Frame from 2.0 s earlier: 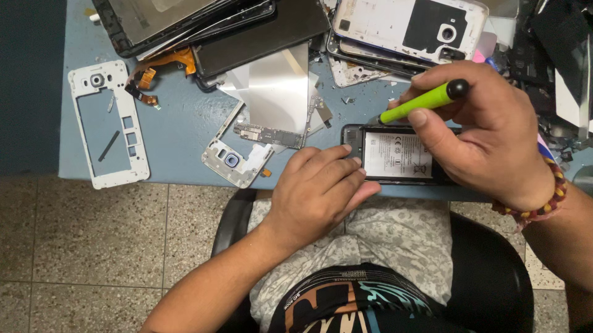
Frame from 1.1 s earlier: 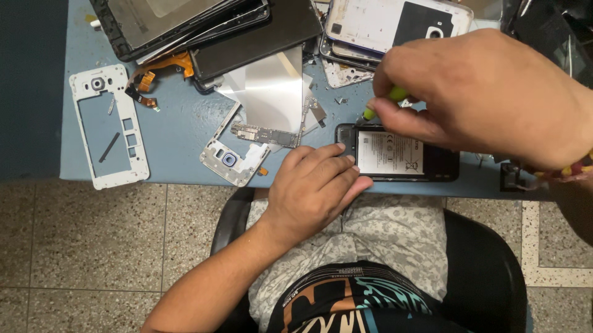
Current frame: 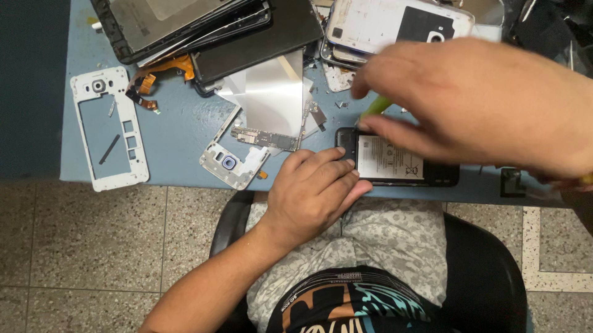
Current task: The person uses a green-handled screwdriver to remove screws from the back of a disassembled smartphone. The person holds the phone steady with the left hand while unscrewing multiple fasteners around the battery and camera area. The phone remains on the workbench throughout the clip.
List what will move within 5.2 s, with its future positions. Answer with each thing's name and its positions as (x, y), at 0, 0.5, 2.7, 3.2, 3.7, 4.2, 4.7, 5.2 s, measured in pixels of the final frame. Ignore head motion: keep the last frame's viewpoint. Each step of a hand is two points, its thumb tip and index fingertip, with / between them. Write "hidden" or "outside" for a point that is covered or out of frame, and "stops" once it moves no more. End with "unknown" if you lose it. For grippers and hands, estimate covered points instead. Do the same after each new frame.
green-handled screwdriver: (379, 105) (383, 107) hidden hidden (514, 44) (497, 52) (508, 77) (481, 40)
right hand: (363, 129)/(364, 93) (378, 128)/(378, 103) (570, 145)/(578, 133) (579, 131)/(581, 120) (499, 53)/(522, 40) (472, 52)/(499, 40) (478, 82)/(501, 64) (465, 42)/(489, 31)

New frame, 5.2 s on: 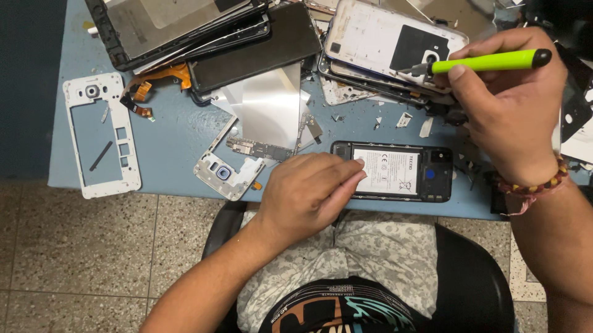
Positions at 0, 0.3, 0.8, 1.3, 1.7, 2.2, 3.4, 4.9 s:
green-handled screwdriver: (475, 64) (490, 85) (456, 157) (453, 164) (452, 168) (508, 162) (499, 164) (489, 159)
left hand: (360, 177)/(357, 171) (360, 175)/(357, 168) (360, 174)/(351, 156) (353, 172)/(352, 164) (355, 173)/(354, 165) (369, 186)/(365, 166) (373, 189)/(366, 180) (374, 188)/(367, 179)
right hand: (459, 65)/(483, 56) (468, 89)/(490, 73) (438, 164)/(454, 143) (432, 173)/(450, 153) (430, 177)/(448, 155) (497, 168)/(508, 142) (488, 177)/(497, 151) (478, 173)/(482, 150)

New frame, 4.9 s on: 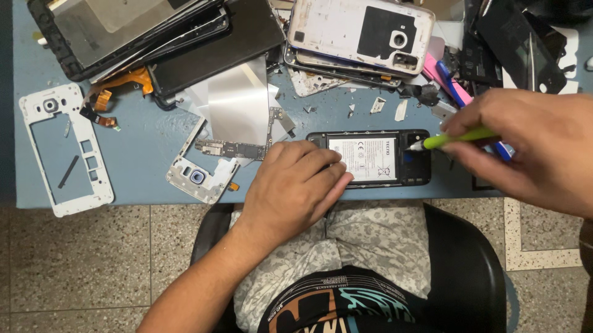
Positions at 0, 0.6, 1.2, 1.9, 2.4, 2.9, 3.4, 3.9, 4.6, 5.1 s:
green-handled screwdriver: (461, 138) (457, 144) (443, 51) (399, 31) (428, 151) (424, 155) (423, 159) (424, 163) (471, 127) (471, 126)
left hand: (348, 178)/(340, 170) (347, 178)/(340, 170) (347, 179)/(341, 169) (344, 180)/(338, 171) (338, 173)/(323, 159) (336, 173)/(332, 163) (333, 174)/(331, 165) (339, 175)/(330, 154) (338, 177)/(337, 170) (336, 178)/(336, 170)
right hand: (451, 153)/(454, 129) (447, 163)/(453, 142) (428, 56)/(447, 36) (397, 37)/(412, 25) (431, 155)/(446, 134) (426, 163)/(440, 143) (422, 168)/(438, 150) (421, 175)/(433, 157) (456, 133)/(477, 103) (457, 131)/(476, 105)

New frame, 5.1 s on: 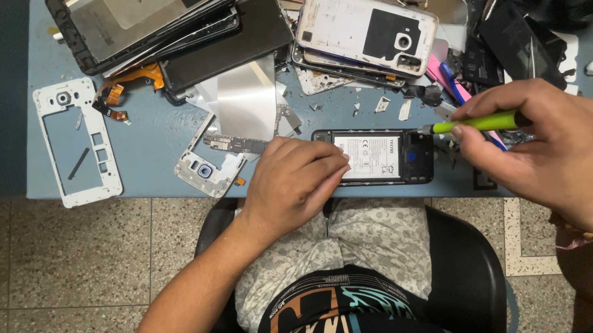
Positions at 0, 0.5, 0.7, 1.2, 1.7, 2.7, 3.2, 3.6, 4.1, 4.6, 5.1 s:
green-handled screwdriver: (474, 124) (476, 125) (472, 125) (462, 116) (461, 114) (402, 18) (404, 21) (434, 107) (423, 128) (425, 139) (424, 143)
left hand: (342, 173)/(342, 165) (342, 172)/(342, 166) (342, 172)/(342, 166) (342, 172)/(344, 165) (342, 172)/(343, 164) (342, 174)/(343, 164) (341, 173)/(340, 165) (334, 160)/(327, 150) (336, 164)/(335, 158) (337, 167)/(333, 162) (338, 168)/(334, 163)
right hand: (460, 129)/(479, 103) (463, 132)/(481, 107) (457, 133)/(473, 109) (455, 133)/(466, 109) (451, 132)/(457, 106) (408, 32)/(413, 15) (406, 35)/(416, 19) (434, 114)/(456, 77) (425, 137)/(439, 113) (429, 149)/(442, 125) (428, 157)/(441, 134)

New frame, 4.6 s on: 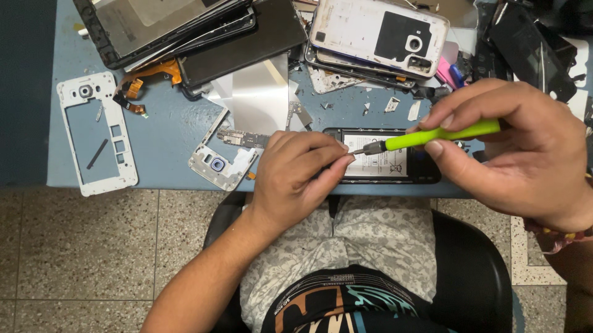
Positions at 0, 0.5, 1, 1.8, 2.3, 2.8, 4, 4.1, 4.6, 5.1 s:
green-handled screwdriver: (435, 135) (434, 139) (461, 143) (480, 171) (474, 177) (465, 189) (469, 176) (469, 178) (467, 179) (478, 70)
left hand: (348, 162)/(344, 157) (349, 163)/(345, 158) (358, 170)/(352, 144) (363, 173)/(359, 145) (363, 175)/(360, 145) (370, 192)/(367, 153) (369, 189)/(357, 154) stops
right hand: (439, 145)/(453, 121) (438, 152)/(451, 130) (465, 155)/(485, 128) (480, 188)/(483, 164) (475, 194)/(480, 173) (461, 211)/(463, 186) (464, 198)/(469, 174) (466, 199)/(467, 177) (469, 200)/(467, 181) (468, 86)/(499, 50)

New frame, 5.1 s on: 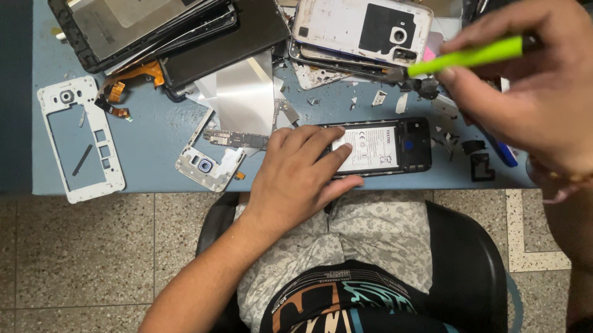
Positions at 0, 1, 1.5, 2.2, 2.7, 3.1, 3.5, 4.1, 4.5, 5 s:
green-handled screwdriver: (459, 59) (441, 71) (424, 128) (414, 145) (414, 148) (410, 153) (398, 160) stops
left hand: (357, 185)/(344, 149) (350, 169)/(337, 142) (338, 158)/(330, 142) (336, 160)/(334, 151) (336, 161)/(334, 152) stops
right hand: (450, 76)/(478, 39) (434, 80)/(462, 50) (425, 138)/(441, 111) (412, 158)/(425, 137) (409, 163)/(421, 144) (409, 167)/(420, 149) (402, 178)/(412, 162) (401, 187)/(410, 169) (405, 187)/(413, 168) (406, 187)/(414, 168)

